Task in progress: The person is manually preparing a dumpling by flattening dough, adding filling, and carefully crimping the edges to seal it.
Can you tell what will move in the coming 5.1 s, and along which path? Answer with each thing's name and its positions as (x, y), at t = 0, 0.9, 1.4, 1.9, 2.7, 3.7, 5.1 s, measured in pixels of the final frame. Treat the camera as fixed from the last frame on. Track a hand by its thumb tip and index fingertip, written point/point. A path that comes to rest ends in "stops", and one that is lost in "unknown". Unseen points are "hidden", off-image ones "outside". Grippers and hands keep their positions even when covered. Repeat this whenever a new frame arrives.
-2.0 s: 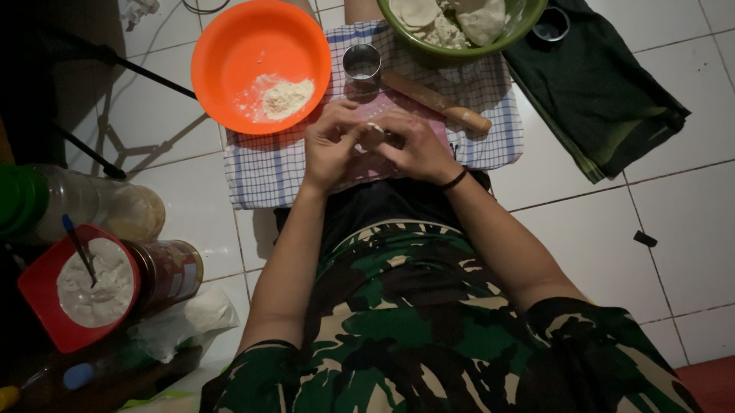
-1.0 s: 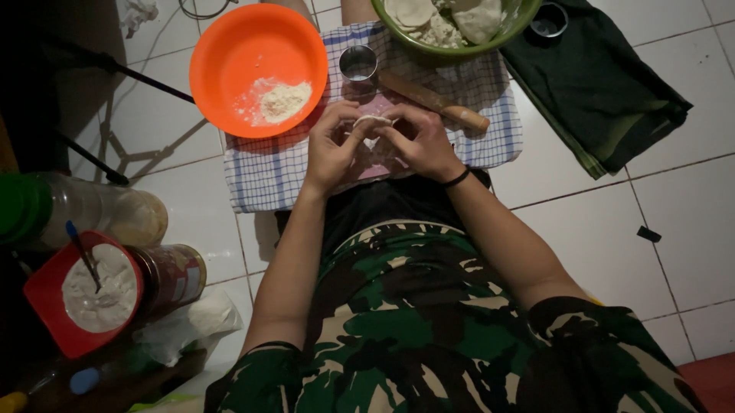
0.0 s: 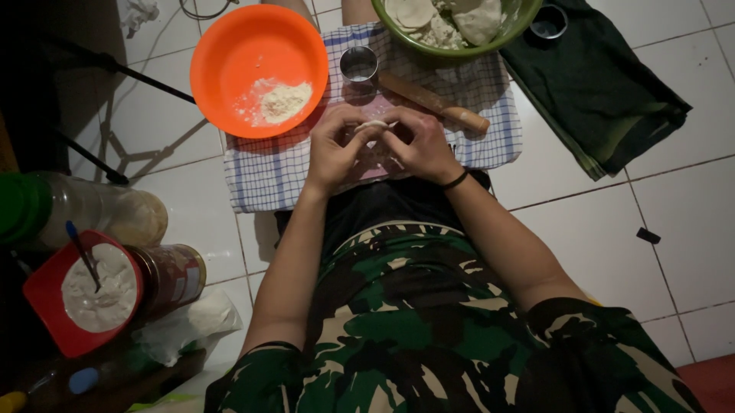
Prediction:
left hand: (380, 130)/(371, 120) (378, 128)/(370, 121) (378, 126)/(370, 121) (370, 122)/(365, 116) (375, 117)/(369, 114) (364, 126)/(361, 126) (372, 125)/(366, 110)
right hand: (378, 133)/(376, 125) (375, 135)/(375, 126) (376, 135)/(378, 127) (372, 139)/(373, 120) (466, 247)/(387, 284) (369, 140)/(371, 125) (375, 128)/(376, 124)

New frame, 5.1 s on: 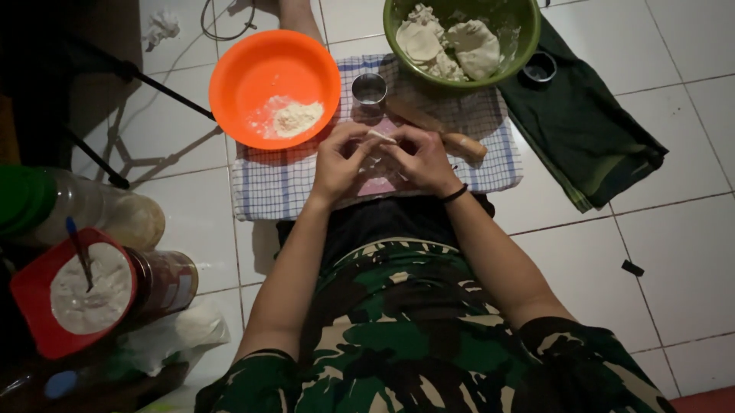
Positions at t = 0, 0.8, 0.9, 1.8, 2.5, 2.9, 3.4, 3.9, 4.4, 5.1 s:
left hand: (378, 144)/(373, 130) (374, 132)/(371, 127) (372, 130)/(370, 125) (369, 127)/(367, 126) (378, 134)/(374, 126) (374, 136)/(372, 128) (380, 138)/(376, 123) stops
right hand: (381, 147)/(382, 143) (378, 144)/(380, 136) (379, 145)/(381, 137) (379, 146)/(381, 139) (379, 146)/(381, 138) (379, 147)/(380, 137) (385, 136)/(389, 128) (383, 140)/(385, 133) (381, 146)/(382, 137) (381, 146)/(381, 138)

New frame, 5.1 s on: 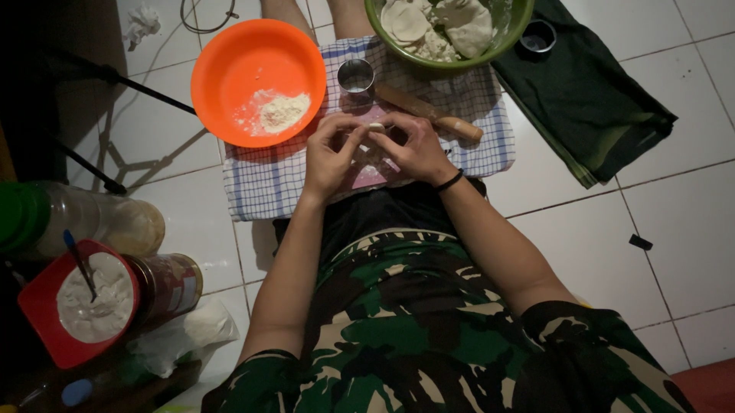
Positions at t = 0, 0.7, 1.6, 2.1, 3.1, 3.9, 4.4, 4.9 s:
small flattened white dough disc: (376, 127) (375, 128) (374, 127) (375, 128) (365, 135) (362, 141) (369, 130) (375, 128)
left hand: (368, 132)/(364, 127) (366, 131)/(364, 125) (367, 131)/(364, 126) (366, 130)/(363, 125) (355, 127)/(349, 124) (370, 141)/(367, 139) (368, 132)/(362, 129) (362, 129)/(364, 124)
right hand: (371, 139)/(371, 130) (370, 140)/(369, 132) (369, 139)/(370, 133) (370, 140)/(370, 132) (367, 149)/(363, 135) (369, 157)/(360, 131) (375, 137)/(374, 129) (373, 139)/(377, 138)

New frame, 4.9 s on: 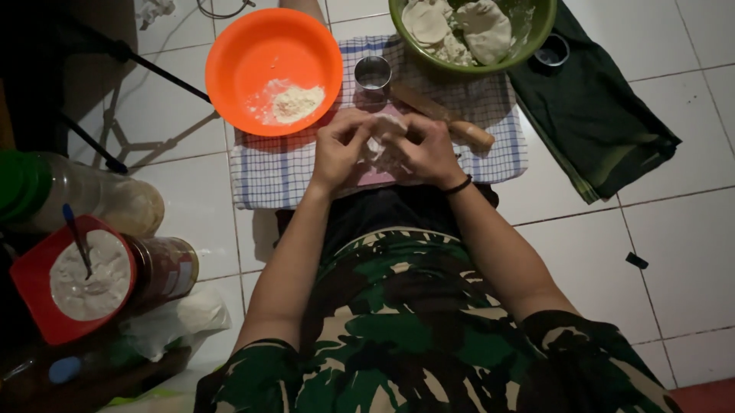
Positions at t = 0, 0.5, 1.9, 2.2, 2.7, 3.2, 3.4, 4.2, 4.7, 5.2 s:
left hand: (374, 125)/(377, 120) (381, 129)/(379, 127) (377, 124)/(377, 115) (379, 127)/(376, 118) (392, 151)/(386, 127) (372, 126)/(372, 120) (381, 131)/(380, 124) (379, 135)/(377, 131) (375, 131)/(375, 128) (380, 139)/(376, 133)
right hand: (385, 136)/(389, 136) (377, 152)/(382, 133) (386, 137)/(389, 128) (389, 128)/(392, 119) (402, 118)/(402, 116) (392, 136)/(392, 109) (390, 137)/(391, 129) (382, 145)/(380, 138) (380, 137)/(380, 138) (380, 145)/(383, 141)

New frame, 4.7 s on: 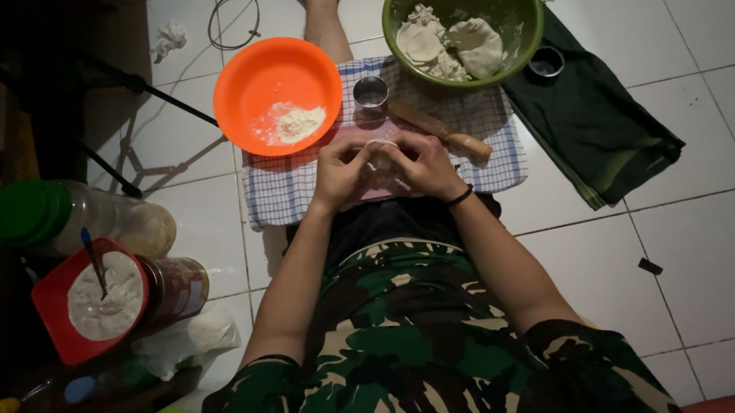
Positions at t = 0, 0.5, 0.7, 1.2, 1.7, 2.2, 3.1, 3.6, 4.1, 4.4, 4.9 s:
left hand: (377, 144)/(376, 141) (382, 152)/(377, 146) (390, 156)/(385, 144) (387, 157)/(382, 156) (374, 143)/(374, 132) (382, 142)/(379, 133) (380, 142)/(379, 130) (375, 142)/(374, 139) (369, 136)/(371, 133) (367, 137)/(369, 134) (375, 144)/(374, 142)
right hand: (381, 149)/(381, 150) (382, 157)/(385, 153) (389, 149)/(392, 148) (388, 152)/(389, 148) (389, 147)/(389, 138) (388, 148)/(389, 142) (389, 142)/(388, 137) (385, 148)/(388, 144) (392, 139)/(390, 130) (383, 149)/(387, 133) (381, 152)/(384, 133)

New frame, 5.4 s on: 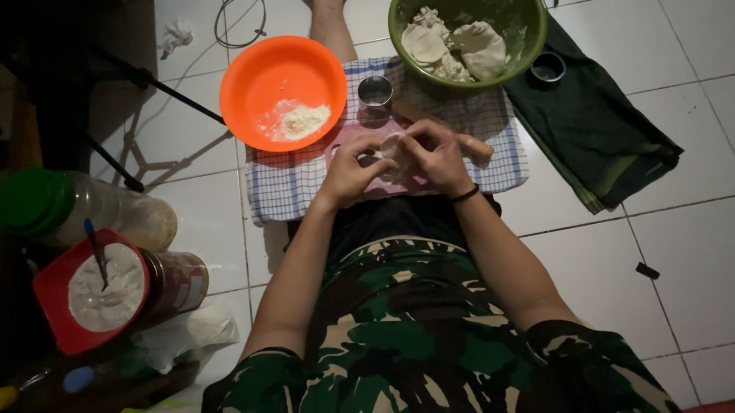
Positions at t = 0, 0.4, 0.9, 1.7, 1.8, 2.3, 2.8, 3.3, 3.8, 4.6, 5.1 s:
small flattened white dough disc: (393, 150) (386, 140) (390, 144) (389, 140) (390, 143) (386, 145) (388, 149) (389, 148) (387, 134) (388, 133) (389, 141)
left hand: (398, 163)/(393, 143) (376, 140)/(376, 133) (381, 139)/(381, 131) (386, 142)/(385, 130) (385, 144)/(386, 134) (377, 139)/(376, 131) (392, 155)/(387, 138) (387, 151)/(383, 140) (375, 133)/(376, 127) (373, 133)/(371, 125) (378, 137)/(376, 130)
right hand: (397, 140)/(400, 139) (394, 141)/(395, 119) (394, 146)/(397, 141) (393, 142)/(395, 135) (393, 143)/(394, 136) (396, 143)/(393, 138) (398, 141)/(395, 141) (397, 142)/(395, 142) (395, 140)/(396, 126) (389, 146)/(392, 127) (391, 153)/(387, 131)

